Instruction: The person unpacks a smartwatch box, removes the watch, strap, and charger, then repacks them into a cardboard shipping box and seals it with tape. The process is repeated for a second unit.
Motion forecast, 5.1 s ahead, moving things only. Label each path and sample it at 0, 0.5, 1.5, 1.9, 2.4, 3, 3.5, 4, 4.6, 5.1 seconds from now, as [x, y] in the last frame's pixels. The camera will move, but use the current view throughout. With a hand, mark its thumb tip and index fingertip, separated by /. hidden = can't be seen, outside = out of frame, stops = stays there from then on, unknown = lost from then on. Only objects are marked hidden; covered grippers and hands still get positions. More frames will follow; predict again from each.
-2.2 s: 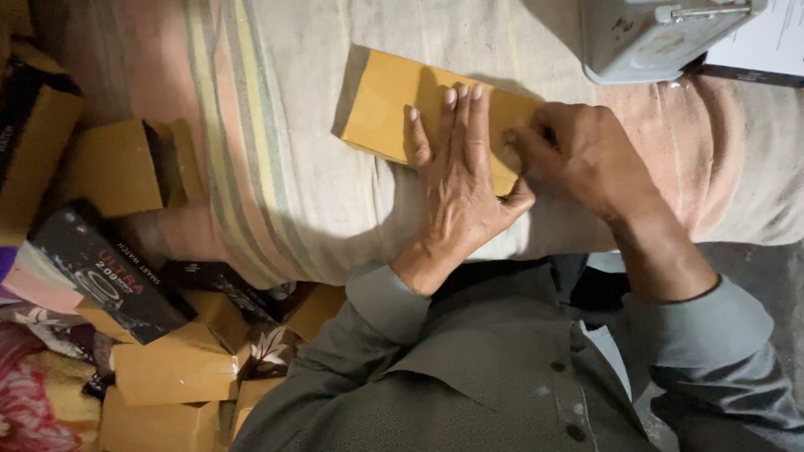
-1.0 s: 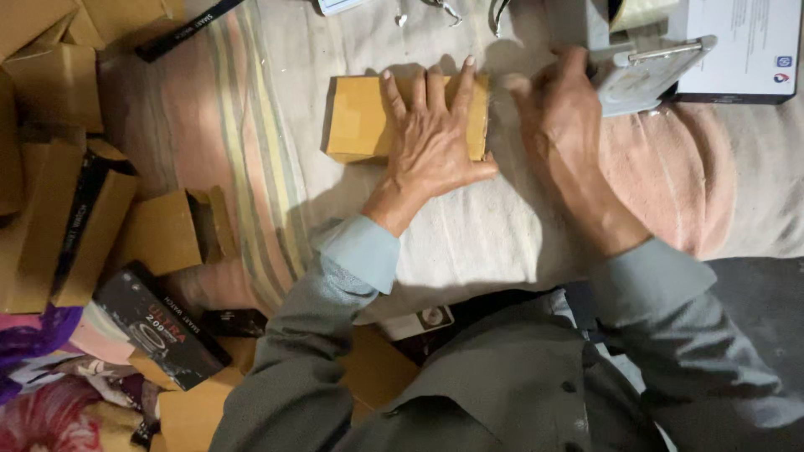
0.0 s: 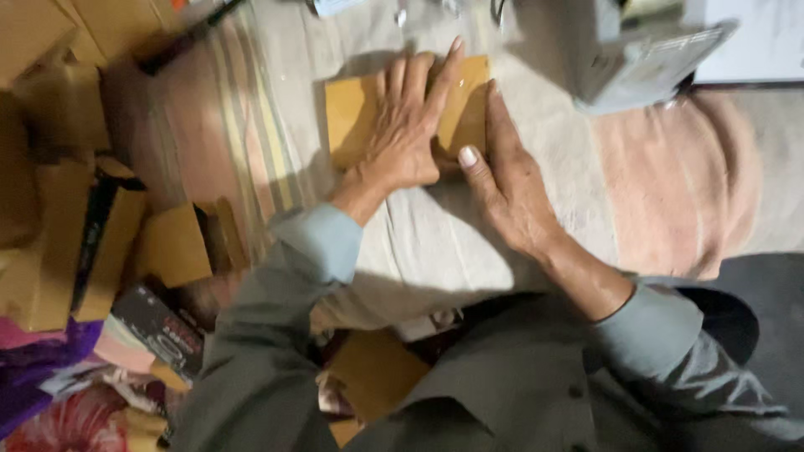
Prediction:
brown cardboard shipping box: [407, 116] [450, 107] [507, 149] [439, 129] [469, 104] [482, 107] [483, 106] [481, 106] [465, 88] [477, 137]
left hand: [445, 150]/[454, 38] [560, 116]/[446, 24] [476, 77]/outside [338, 99]/[340, 87] [420, 70]/[396, 79] [454, 78]/[425, 67] [448, 71]/[423, 71] [447, 79]/[425, 64] [433, 145]/[410, 95] [417, 129]/[396, 95]
right hand: [463, 150]/[500, 86] [482, 52]/[533, 24] [499, 89]/[497, 63] [487, 107]/[564, 48] [494, 91]/[568, 27] [477, 75]/[507, 55] [482, 65]/[512, 54] [479, 83]/[510, 49] [496, 128]/[517, 73] [518, 126]/[553, 73]

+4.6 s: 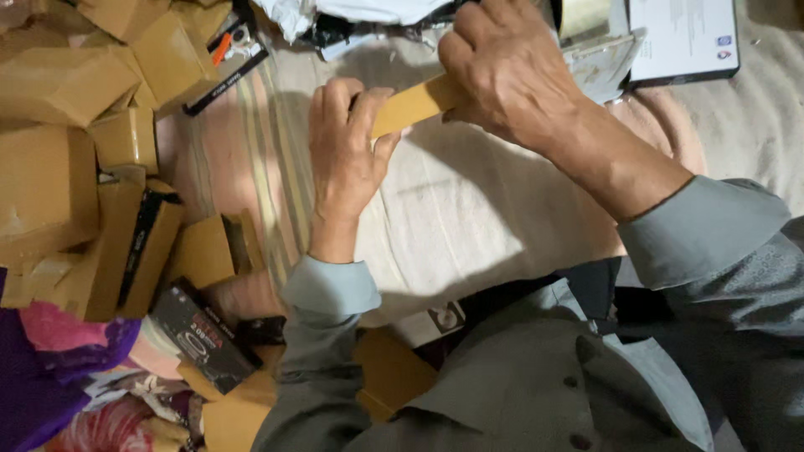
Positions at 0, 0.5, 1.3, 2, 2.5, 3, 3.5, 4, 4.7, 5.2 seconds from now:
brown cardboard shipping box: [433, 95] [451, 137] [444, 121] [436, 115] [439, 119] [431, 117] [440, 117] [436, 114] outside outside
left hand: [414, 142]/[393, 104] [402, 132]/[386, 111] [395, 106]/[391, 101] [452, 147]/[407, 116] [391, 115]/[368, 106] [367, 108]/[368, 96] [397, 107]/[369, 101] [425, 113]/[368, 97] [387, 114]/[391, 111] [510, 121]/[505, 122]
right hand: [461, 125]/[471, 80] [481, 124]/[503, 82] [451, 85]/[474, 61] [460, 114]/[479, 73] [475, 86]/[509, 46] [497, 49]/[501, 51] [461, 78]/[496, 51] [451, 86]/[498, 40] outside outside

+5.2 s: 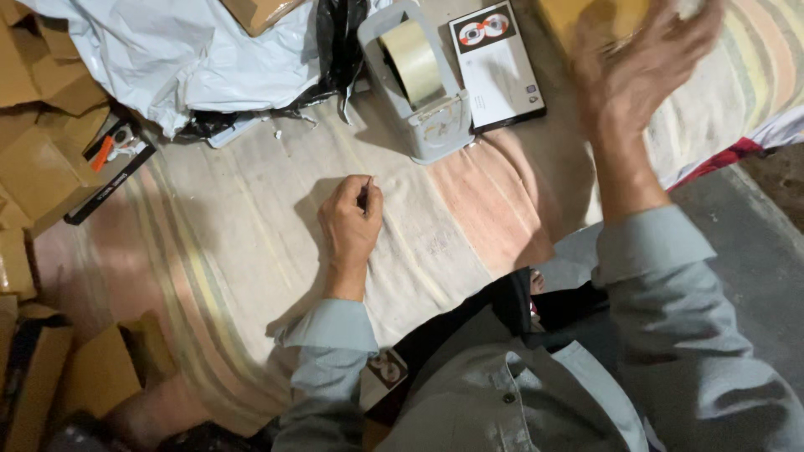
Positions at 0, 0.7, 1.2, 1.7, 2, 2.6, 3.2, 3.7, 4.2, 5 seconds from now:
white watch box tray with printed back: [498, 67] [498, 67] [538, 58] [313, 165] [304, 191] [342, 179] [342, 191] [361, 183] [346, 150] [294, 179]
black ULTRA watch box lid: hidden hidden [541, 69] [308, 173] [288, 197] [276, 203] [305, 206] [255, 222] [241, 227] [241, 227]
smartwatch body: hidden hidden hidden hidden hidden [304, 150] hidden hidden hidden [350, 155]
long black watch strap: hidden hidden hidden hidden hidden [329, 211] hidden hidden hidden [370, 185]
short black watch strap: hidden hidden hidden hidden hidden [305, 207] [316, 219] [325, 229] hidden hidden
white watch charger: hidden hidden hidden hidden hidden [296, 225] [320, 246] [339, 264] stops
left hand: [374, 184]/[370, 185] [370, 183]/[365, 186] [358, 175]/[356, 186] [301, 189]/[312, 197] [289, 183]/[305, 195] [268, 190]/[268, 195] [324, 195]/[289, 172] [300, 225]/[243, 196] [299, 174]/[318, 146] [272, 183]/[293, 165]
right hand: [604, 38]/[665, 1] [591, 19]/outside [591, 55]/[584, 64] [376, 184]/[373, 170] [323, 217]/[337, 178] [377, 175]/[391, 158] [362, 231]/[373, 190] [370, 248]/[374, 180] [429, 163]/[377, 176] [339, 168]/[356, 142]

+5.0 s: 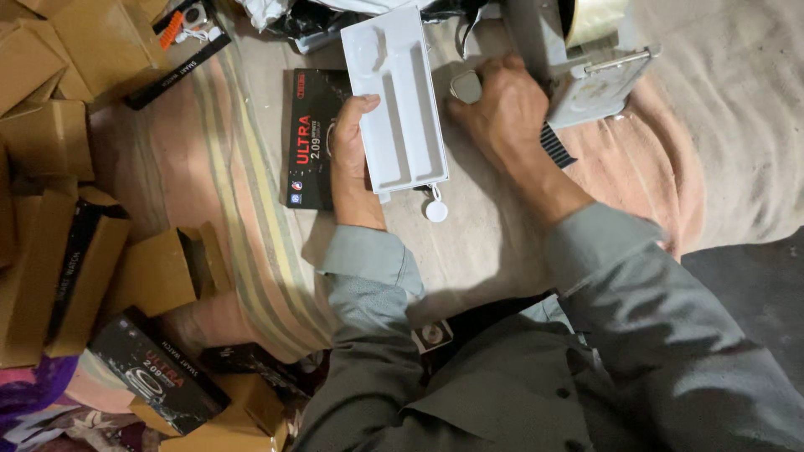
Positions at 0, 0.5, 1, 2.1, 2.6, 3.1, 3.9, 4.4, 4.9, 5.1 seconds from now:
white watch box tray with printed back: [394, 100] [444, 127] [448, 131] [453, 130] [453, 132] [457, 141] [469, 150] [468, 155] [437, 123] [430, 125]
smartwatch body: [466, 88] [565, 119] [519, 96] [526, 100] [534, 112] [511, 121] [454, 90] [458, 97] [416, 70] [408, 73]
long black watch strap: [550, 141] [550, 141] [550, 141] [550, 141] [550, 141] [550, 141] [550, 141] [550, 141] [528, 131] [536, 138]
left hand: [371, 99]/[395, 82] [415, 120]/[442, 98] [410, 113]/[435, 101] [415, 111]/[438, 101] [415, 109]/[438, 101] [421, 112]/[447, 102] [436, 124]/[454, 103] [438, 129]/[459, 107] [401, 106]/[427, 94] [392, 103]/[413, 87]
right hand: [450, 100]/[477, 73] [543, 141]/[568, 89] [543, 150]/[541, 74] [517, 132]/[536, 75] [575, 102]/[505, 110] [531, 120]/[514, 92] [463, 85]/[453, 58] [468, 90]/[461, 74] [539, 134]/[546, 122] [547, 168]/[566, 149]

